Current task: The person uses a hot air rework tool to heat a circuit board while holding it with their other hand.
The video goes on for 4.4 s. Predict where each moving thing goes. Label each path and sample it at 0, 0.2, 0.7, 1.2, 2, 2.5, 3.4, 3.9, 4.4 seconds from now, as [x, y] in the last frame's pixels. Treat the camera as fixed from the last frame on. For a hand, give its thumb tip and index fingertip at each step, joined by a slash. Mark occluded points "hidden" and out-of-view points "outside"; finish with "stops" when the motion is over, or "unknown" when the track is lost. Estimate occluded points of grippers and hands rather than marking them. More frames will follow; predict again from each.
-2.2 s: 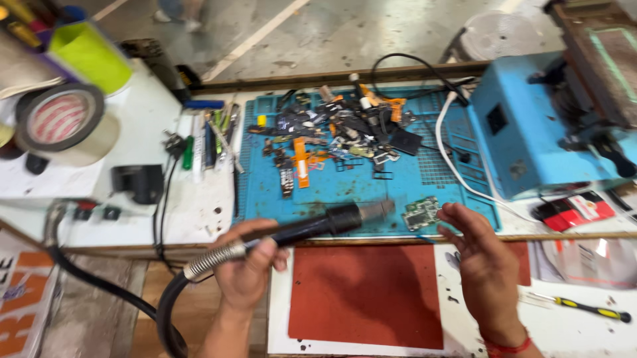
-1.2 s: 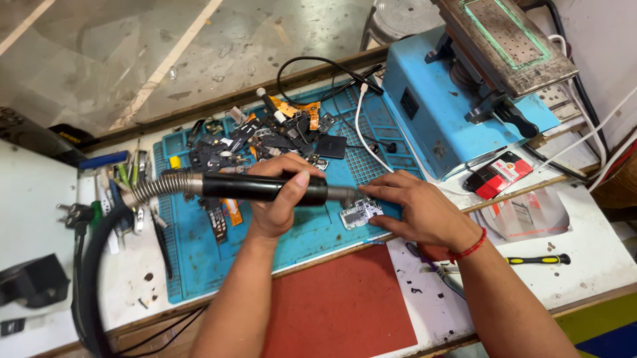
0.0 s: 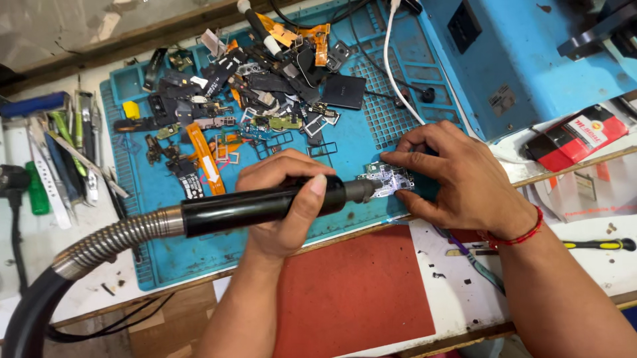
black hot air rework gun: [269, 206] [266, 202] [264, 206] [276, 201] [266, 206] [272, 211] [280, 215] [276, 208] [280, 209]
left hand: [322, 185]/[326, 180] [319, 179]/[323, 176] [325, 191]/[327, 180] [337, 183]/[335, 170] [325, 180]/[324, 167] [330, 190]/[333, 176] [341, 193]/[339, 178] [337, 187]/[334, 174] [344, 190]/[336, 172]

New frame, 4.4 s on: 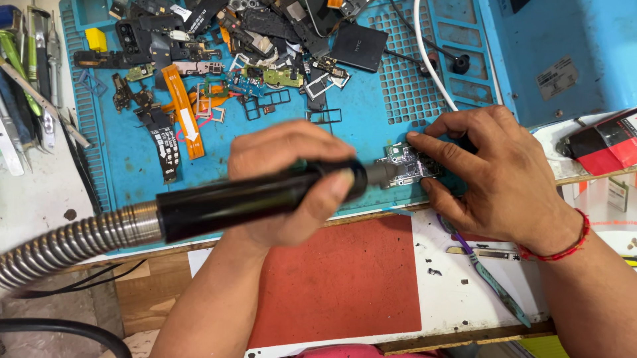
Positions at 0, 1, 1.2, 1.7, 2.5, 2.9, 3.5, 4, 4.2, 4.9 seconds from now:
black hot air rework gun: [264, 198] [257, 202] [260, 210] [252, 200] [245, 194] [247, 207] [252, 212] [249, 209] [255, 214] [245, 200]
left hand: [347, 183]/[340, 157] [344, 180]/[339, 155] [349, 191]/[344, 165] [345, 181]/[338, 159] [331, 176]/[328, 158] [340, 190]/[336, 166] [353, 194]/[344, 177] [340, 187]/[333, 163] [347, 209]/[344, 179] [337, 190]/[336, 166]

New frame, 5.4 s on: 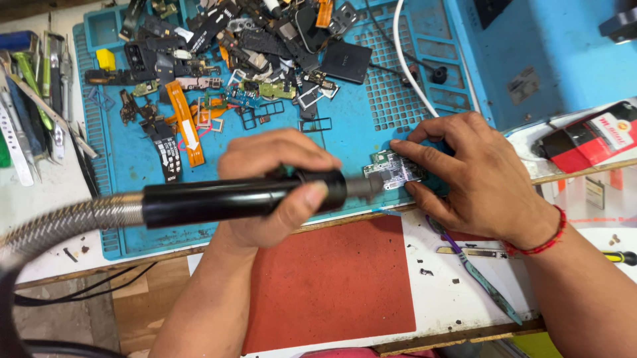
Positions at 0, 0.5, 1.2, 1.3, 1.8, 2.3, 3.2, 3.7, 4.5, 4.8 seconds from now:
black hot air rework gun: [249, 198] [257, 200] [271, 210] [276, 203] [267, 208] [262, 202] [259, 196] [261, 200] [263, 217] [270, 219]
small green circuit board: [395, 170] [396, 169] [402, 170] [400, 171] [395, 169] [396, 168] [399, 168] [400, 169] [405, 174] [409, 176]
left hand: [321, 190]/[323, 168] [326, 188]/[328, 169] [338, 201]/[339, 178] [341, 190]/[340, 171] [334, 203]/[335, 175] [335, 193]/[333, 167] [332, 186]/[331, 165] [327, 192]/[327, 172] [320, 195]/[325, 178] [324, 192]/[327, 180]

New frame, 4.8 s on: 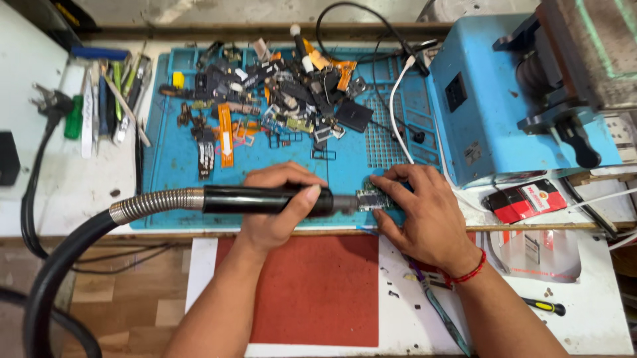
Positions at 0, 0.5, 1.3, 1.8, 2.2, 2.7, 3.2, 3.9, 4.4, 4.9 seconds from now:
black hot air rework gun: [271, 201] [274, 197] [266, 196] [265, 194] [263, 192] [263, 199] [266, 199] [258, 195] stops

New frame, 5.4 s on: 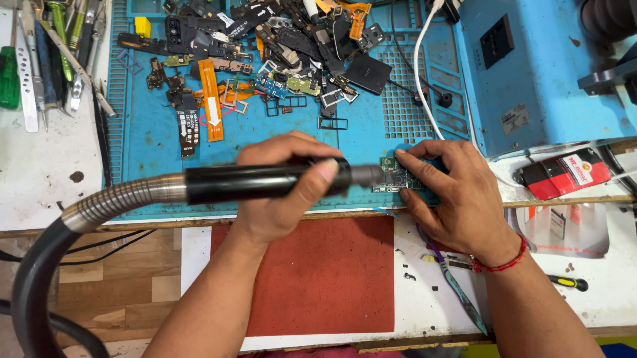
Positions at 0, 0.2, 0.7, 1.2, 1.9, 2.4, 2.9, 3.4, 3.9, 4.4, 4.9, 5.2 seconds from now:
black hot air rework gun: [272, 181] [273, 181] [273, 184] [273, 180] [280, 184] [281, 183] [274, 182] [272, 180] [282, 186] [277, 191] [286, 200] [287, 199]
left hand: [334, 170]/[334, 160] [337, 167]/[336, 157] [338, 172]/[335, 159] [335, 167]/[332, 155] [341, 174]/[338, 160] [345, 178]/[341, 160] [340, 177]/[338, 160] [337, 175]/[337, 160] [348, 180]/[342, 164] [344, 184]/[341, 165] [349, 191]/[342, 171] [349, 189]/[342, 170]

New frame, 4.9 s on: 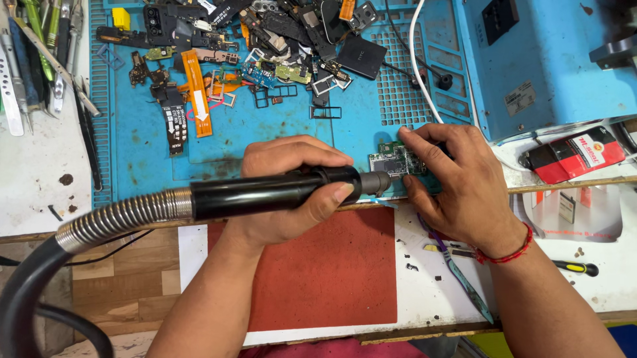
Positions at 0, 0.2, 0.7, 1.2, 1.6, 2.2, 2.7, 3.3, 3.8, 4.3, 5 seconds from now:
black hot air rework gun: [279, 193] [280, 192] [279, 186] [273, 185] [274, 185] [266, 177] [272, 185] [288, 190] [284, 188] [285, 189] [268, 184]
small green circuit board: [397, 161] [397, 162] [397, 160] [396, 161] [396, 162] [395, 162] [394, 162] [390, 162] [384, 162] [384, 163] [387, 154]
left hand: [346, 181]/[339, 160] [346, 179]/[339, 158] [345, 176]/[338, 156] [345, 180]/[338, 158] [335, 164]/[328, 147] [334, 166]/[331, 146] [342, 183]/[337, 158] [355, 188]/[347, 153] [348, 182]/[342, 148] [351, 184]/[343, 150] [334, 168]/[328, 146]
right hand: [409, 179]/[402, 131] [409, 180]/[403, 133] [410, 180]/[404, 139] [409, 180]/[401, 139] [408, 180]/[402, 139] [408, 180]/[402, 140] [408, 180]/[402, 139] [413, 179]/[405, 134] [406, 180]/[410, 125] [406, 180]/[413, 124] [407, 181]/[404, 138]

